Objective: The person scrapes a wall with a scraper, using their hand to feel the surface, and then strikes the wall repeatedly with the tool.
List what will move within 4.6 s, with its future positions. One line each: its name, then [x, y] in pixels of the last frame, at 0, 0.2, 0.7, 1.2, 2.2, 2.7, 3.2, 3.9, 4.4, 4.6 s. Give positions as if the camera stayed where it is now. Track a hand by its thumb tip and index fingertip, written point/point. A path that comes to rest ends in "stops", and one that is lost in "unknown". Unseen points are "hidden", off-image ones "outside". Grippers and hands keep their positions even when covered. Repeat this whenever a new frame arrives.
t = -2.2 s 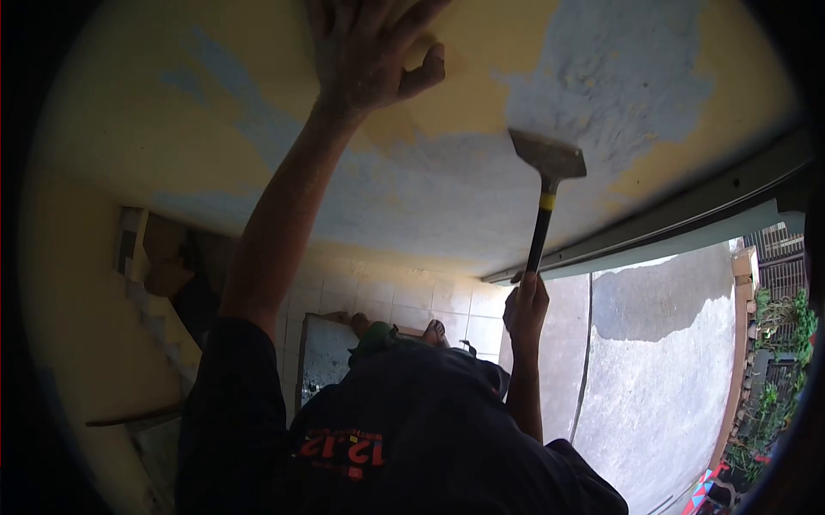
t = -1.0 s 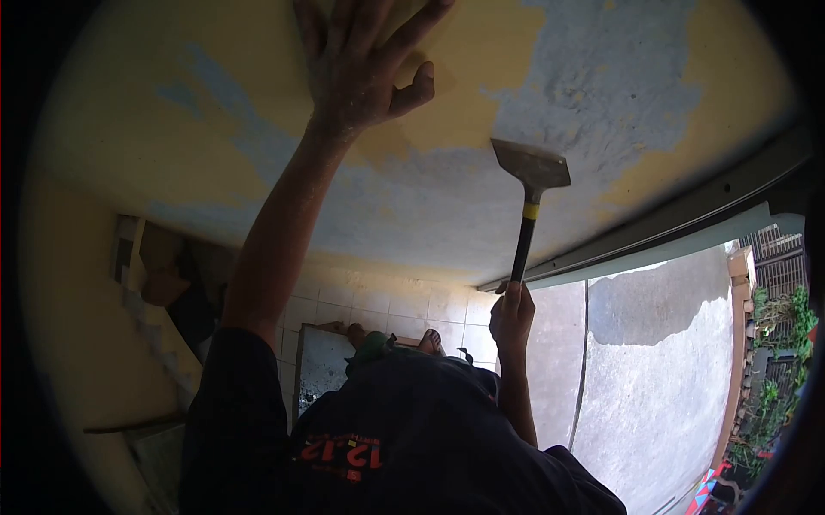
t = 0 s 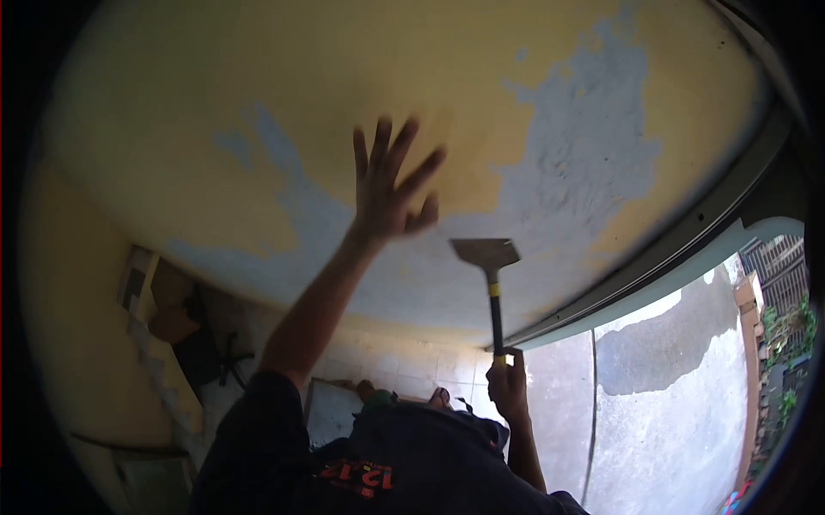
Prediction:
metal scraper with black and yellow handle: [494, 295] [486, 280] [477, 273] [482, 274] [486, 271] [485, 259] [480, 270] [459, 266] [467, 272] [466, 267]
left hand: [433, 192]/[444, 150] [433, 265]/[434, 234] [472, 257]/[482, 253] [480, 258]/[486, 251] [484, 253]/[489, 249] [481, 240]/[485, 231] [478, 253]/[483, 249] [456, 247]/[463, 238] [464, 254]/[469, 250] [463, 249]/[468, 244]
right hand: [497, 362]/[499, 354] [485, 348]/[486, 335] [480, 344]/[482, 325] [495, 348]/[505, 330] [495, 343]/[507, 324] [494, 340]/[510, 318] [493, 342]/[505, 323] [465, 345]/[480, 324] [473, 344]/[485, 325] [474, 337]/[486, 319]

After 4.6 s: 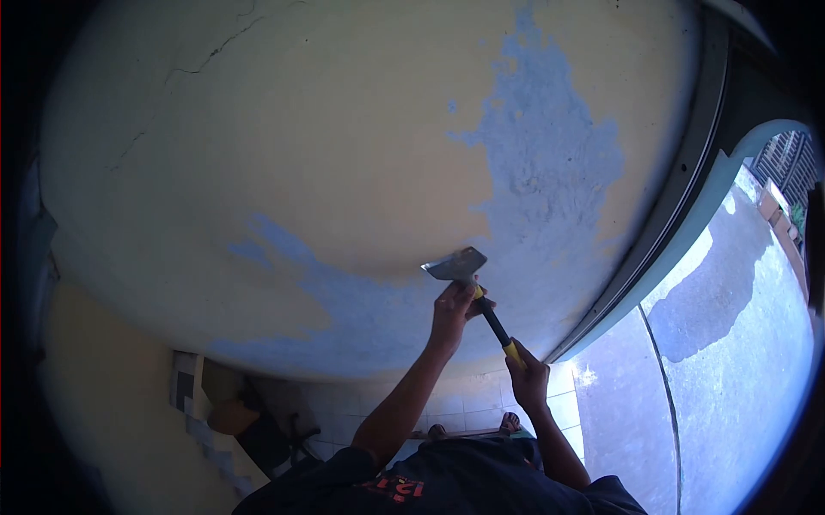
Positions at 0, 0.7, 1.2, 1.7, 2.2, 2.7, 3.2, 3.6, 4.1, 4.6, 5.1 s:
metal scraper with black and yellow handle: [481, 300] [483, 304] [467, 281] [485, 297] [491, 307] [479, 285] [474, 269] [484, 290] [486, 292] [438, 224] [488, 292]
left hand: [470, 286]/[476, 279] [477, 293]/[482, 287] [458, 271]/[461, 259] [472, 276]/[477, 269] [482, 291]/[487, 285] [469, 269]/[474, 261] [465, 251]/[470, 245] [476, 268]/[480, 262] [475, 274]/[480, 267] [427, 211]/[435, 201] [482, 271]/[485, 266]
right hand: [507, 358]/[514, 339] [511, 366]/[518, 348] [506, 351]/[512, 328] [510, 355]/[517, 334] [515, 368]/[522, 349] [508, 355]/[514, 333] [503, 341]/[508, 320] [505, 353]/[512, 333] [508, 361]/[516, 339] [483, 323]/[490, 292] [507, 354]/[514, 333]

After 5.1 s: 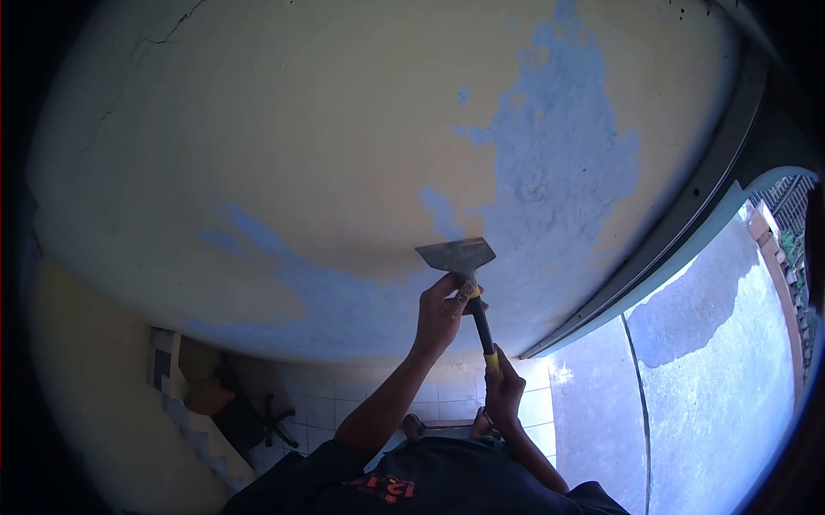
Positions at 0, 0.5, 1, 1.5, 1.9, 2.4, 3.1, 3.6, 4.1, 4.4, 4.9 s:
metal scraper with black and yellow handle: [476, 300] [475, 304] [475, 273] [471, 260] [480, 292] [482, 296] [480, 298] [474, 299] [474, 293] [459, 195] [483, 297]
left hand: [472, 280]/[475, 273] [470, 285]/[473, 276] [467, 256]/[471, 242] [468, 245]/[473, 236] [476, 273]/[480, 265] [477, 276]/[482, 273] [478, 280]/[481, 271] [475, 280]/[476, 277] [471, 274]/[475, 268] [453, 181]/[460, 170] [482, 277]/[485, 274]
right hand: [491, 365]/[499, 343] [493, 373]/[501, 351] [494, 360]/[502, 333] [492, 345]/[500, 322] [496, 365]/[502, 344] [497, 370]/[503, 348] [495, 371]/[502, 350] [487, 368]/[491, 347] [484, 369]/[490, 347] [484, 336]/[488, 295] [497, 379]/[498, 351]

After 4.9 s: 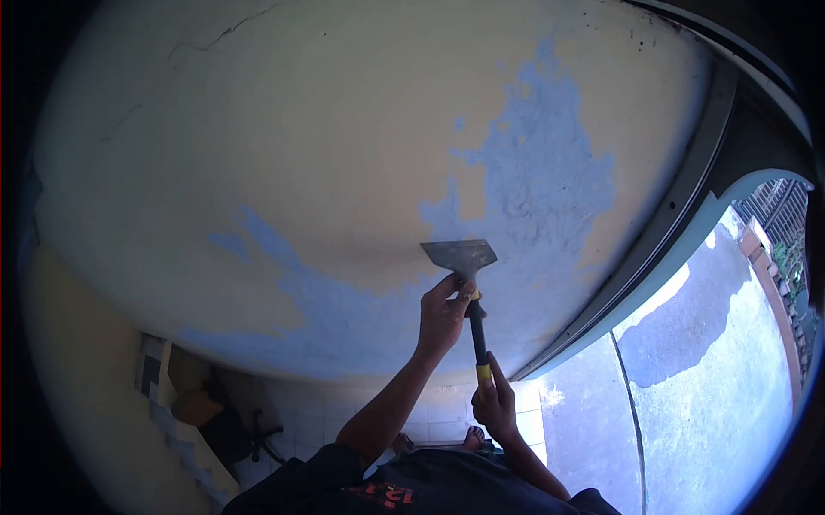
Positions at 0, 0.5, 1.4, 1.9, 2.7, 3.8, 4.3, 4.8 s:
metal scraper with black and yellow handle: [474, 304] [473, 272] [471, 261] [471, 272] [473, 290] [472, 276] [471, 259] [470, 264]
left hand: [473, 284]/[476, 283] [470, 247]/[475, 243] [468, 241]/[473, 239] [468, 257]/[472, 250] [467, 262]/[471, 261] [468, 249]/[473, 247] [465, 234]/[472, 230] [464, 237]/[471, 237]
right hand: [487, 382]/[488, 357] [487, 361]/[489, 333] [490, 350]/[491, 324] [492, 361]/[490, 336] [491, 369]/[492, 342] [494, 365]/[493, 336] [494, 359]/[492, 327] [491, 368]/[493, 333]

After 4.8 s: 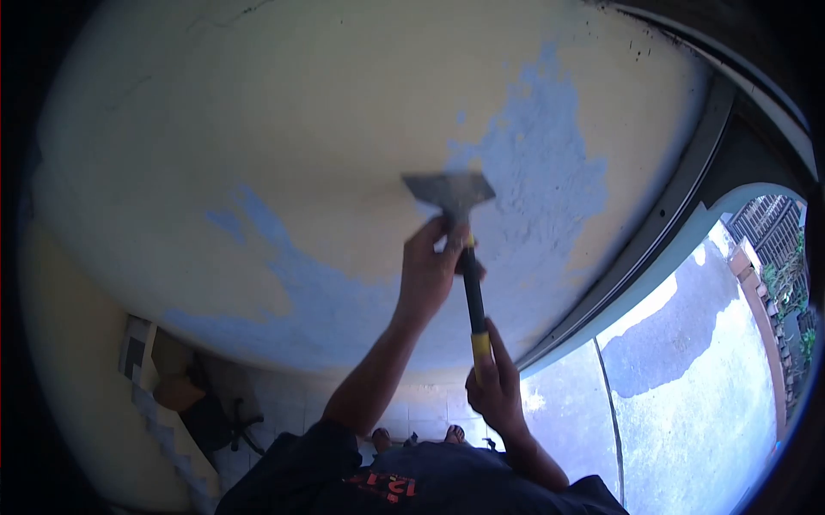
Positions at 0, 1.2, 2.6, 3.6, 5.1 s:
metal scraper with black and yellow handle: [468, 252] [469, 244] [473, 214] [462, 271] [454, 253]
left hand: [465, 225]/[471, 226] [466, 217]/[471, 217] [474, 189]/[475, 194] [451, 252]/[469, 263] [442, 234]/[462, 245]
right hand: [484, 354]/[486, 322] [483, 348]/[483, 317] [488, 332]/[491, 295] [476, 366]/[486, 334] [475, 352]/[479, 322]

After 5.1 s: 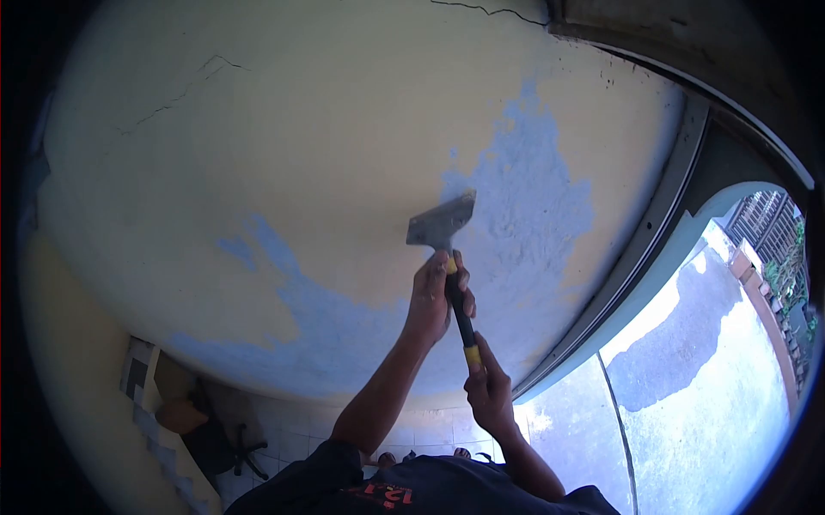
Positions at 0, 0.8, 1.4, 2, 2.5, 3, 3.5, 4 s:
metal scraper with black and yellow handle: [452, 274] [397, 289] [406, 356] [405, 345] [405, 344] [367, 317] [391, 347] [353, 306]
left hand: [441, 257]/[460, 266] [381, 275]/[407, 280] [399, 335]/[412, 349] [401, 328]/[412, 341] [402, 324]/[413, 338] [369, 302]/[386, 314] unknown
right hand: [475, 363]/[479, 337] [441, 369]/[444, 341] [417, 409]/[421, 393] [412, 401]/[419, 384] [416, 399]/[421, 383] [397, 384]/[401, 362] [409, 397]/[413, 380] [388, 378]/[391, 353]

